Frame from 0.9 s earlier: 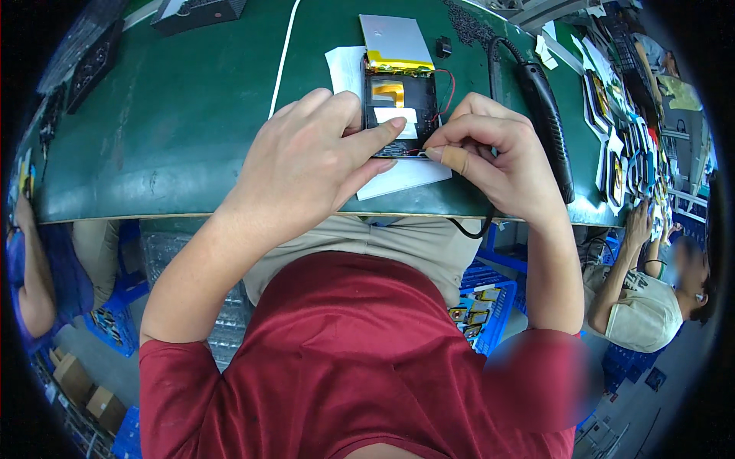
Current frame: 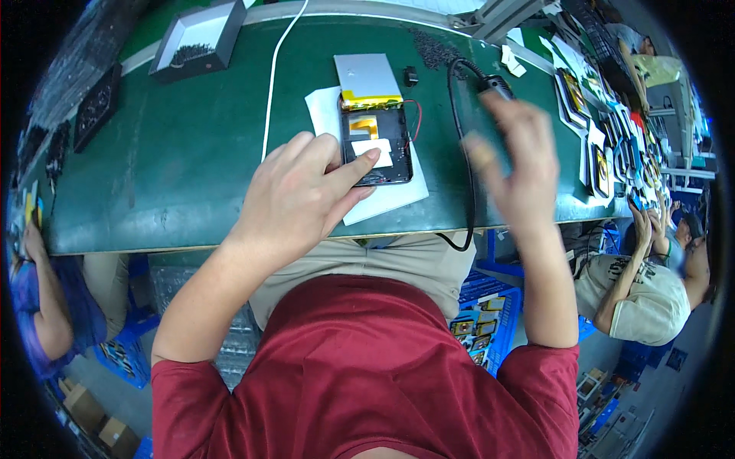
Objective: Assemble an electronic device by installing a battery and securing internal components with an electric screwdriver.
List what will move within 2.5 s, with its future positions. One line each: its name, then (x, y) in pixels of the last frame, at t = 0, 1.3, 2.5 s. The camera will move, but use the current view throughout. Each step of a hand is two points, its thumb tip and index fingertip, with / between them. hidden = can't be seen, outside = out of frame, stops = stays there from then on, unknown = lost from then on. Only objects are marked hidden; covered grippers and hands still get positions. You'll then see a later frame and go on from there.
black electric screwdriver: (509, 112) (543, 116) (535, 167)
left hand: (359, 193)/(377, 155) (410, 129)/(410, 109) (383, 171)/(391, 132)
right hand: (474, 145)/(492, 106) (641, 106)/(607, 71) (634, 150)/(579, 63)

